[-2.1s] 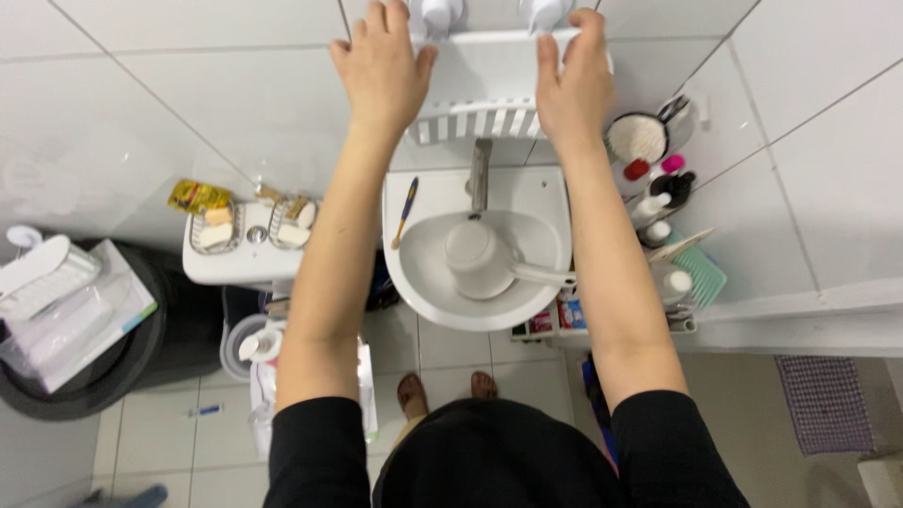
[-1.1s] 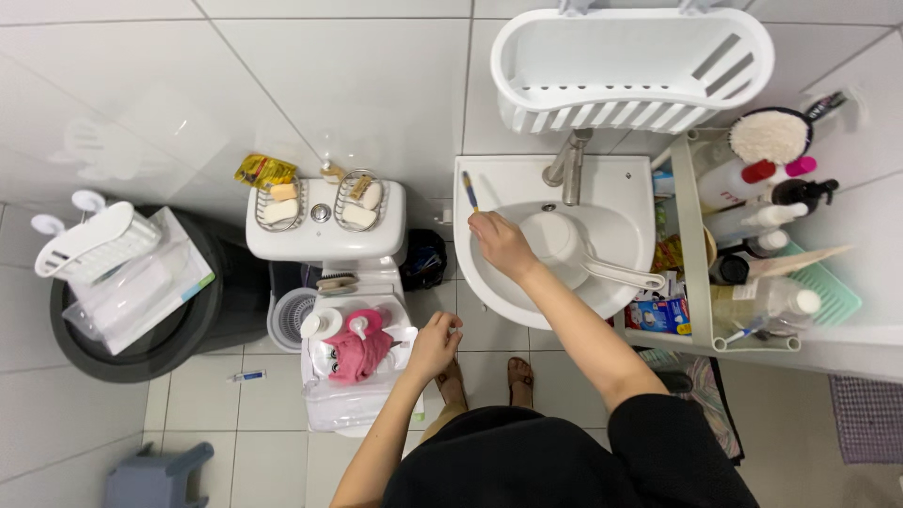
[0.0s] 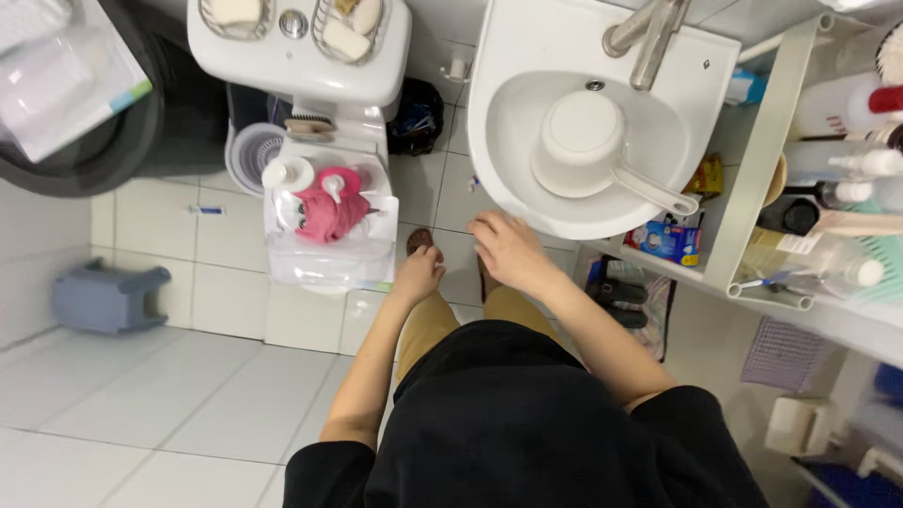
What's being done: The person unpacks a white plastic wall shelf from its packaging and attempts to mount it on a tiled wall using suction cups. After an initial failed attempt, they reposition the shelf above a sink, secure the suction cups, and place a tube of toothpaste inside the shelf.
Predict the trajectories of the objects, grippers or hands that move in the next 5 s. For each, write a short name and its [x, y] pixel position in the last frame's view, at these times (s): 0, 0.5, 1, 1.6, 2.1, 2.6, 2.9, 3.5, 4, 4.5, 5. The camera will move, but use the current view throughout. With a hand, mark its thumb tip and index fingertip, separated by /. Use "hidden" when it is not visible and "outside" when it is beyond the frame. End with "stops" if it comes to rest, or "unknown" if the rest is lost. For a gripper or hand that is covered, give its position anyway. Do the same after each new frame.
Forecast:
large red and blue toothpaste tube: [474, 182] [474, 182] [474, 182] [476, 172] [460, 202] [451, 252] [451, 244] [603, 163] outside [618, 0] [618, 0]
left hand: [442, 271]/[438, 261] [493, 275]/[485, 268] [478, 247]/[471, 242] [470, 230]/[468, 228] [469, 233]/[462, 224] [463, 256]/[448, 237] [469, 268]/[461, 254] [614, 244]/[605, 220] [566, 166]/[562, 141] [562, 150]/[562, 132] [524, 75]/[500, 40]
right hand: [482, 246]/[473, 228] [501, 268]/[497, 260] [486, 227]/[488, 226] [476, 180]/[482, 171] [467, 181]/[462, 189] [455, 231]/[447, 238] [466, 244]/[458, 249] [629, 228]/[615, 233] outside outside [705, 63]/[705, 49]

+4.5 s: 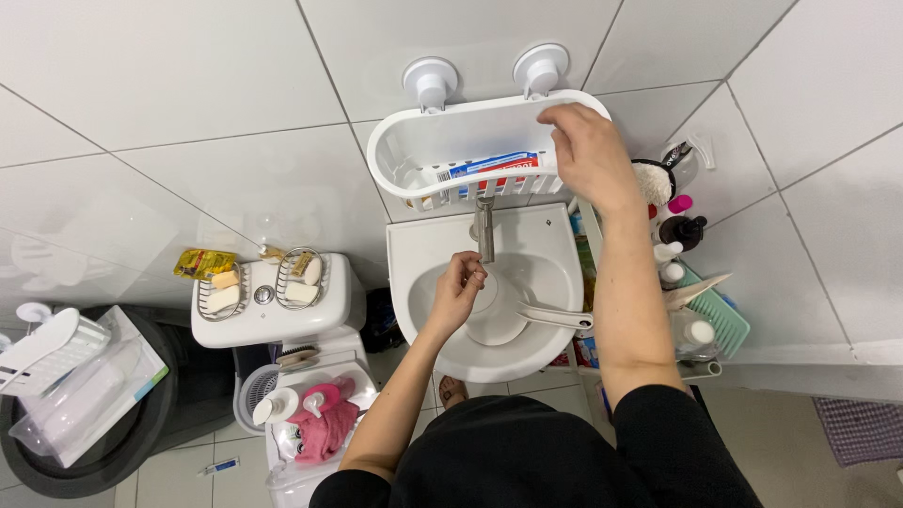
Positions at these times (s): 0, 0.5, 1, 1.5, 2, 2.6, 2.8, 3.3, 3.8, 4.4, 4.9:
left hand: [482, 273]/[479, 258] [430, 221]/[413, 201] [410, 189]/[394, 175] [409, 194]/[392, 180] [431, 289]/[415, 272] [355, 413]/[340, 402] [312, 443]/[297, 435] [245, 490]/[239, 485] [222, 500]/[222, 493] outside outside
right hand: [559, 134]/[546, 120] [574, 189]/[573, 179] [561, 182]/[560, 175] [560, 188]/[558, 178] [477, 273]/[478, 272] [378, 389]/[393, 408] [332, 421]/[340, 450] [256, 463]/[264, 483] [181, 442]/[188, 463] outside [112, 494]/[118, 500]

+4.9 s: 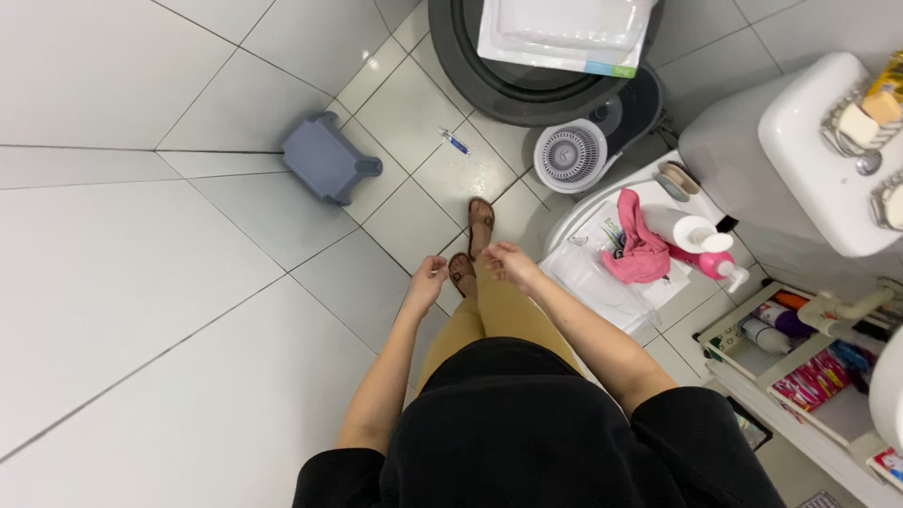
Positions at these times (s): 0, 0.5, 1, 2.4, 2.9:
small blue and white tube: [456, 143] [456, 143] [456, 143] [492, 185] [511, 159]
left hand: [445, 267]/[443, 260] [438, 192]/[435, 189] [444, 145]/[442, 144] [499, 187]/[497, 188] [517, 159]/[518, 156]
right hand: [491, 246]/[484, 254] [481, 173]/[483, 179] [464, 145]/[467, 147] [509, 203]/[508, 203] [568, 157]/[570, 157]

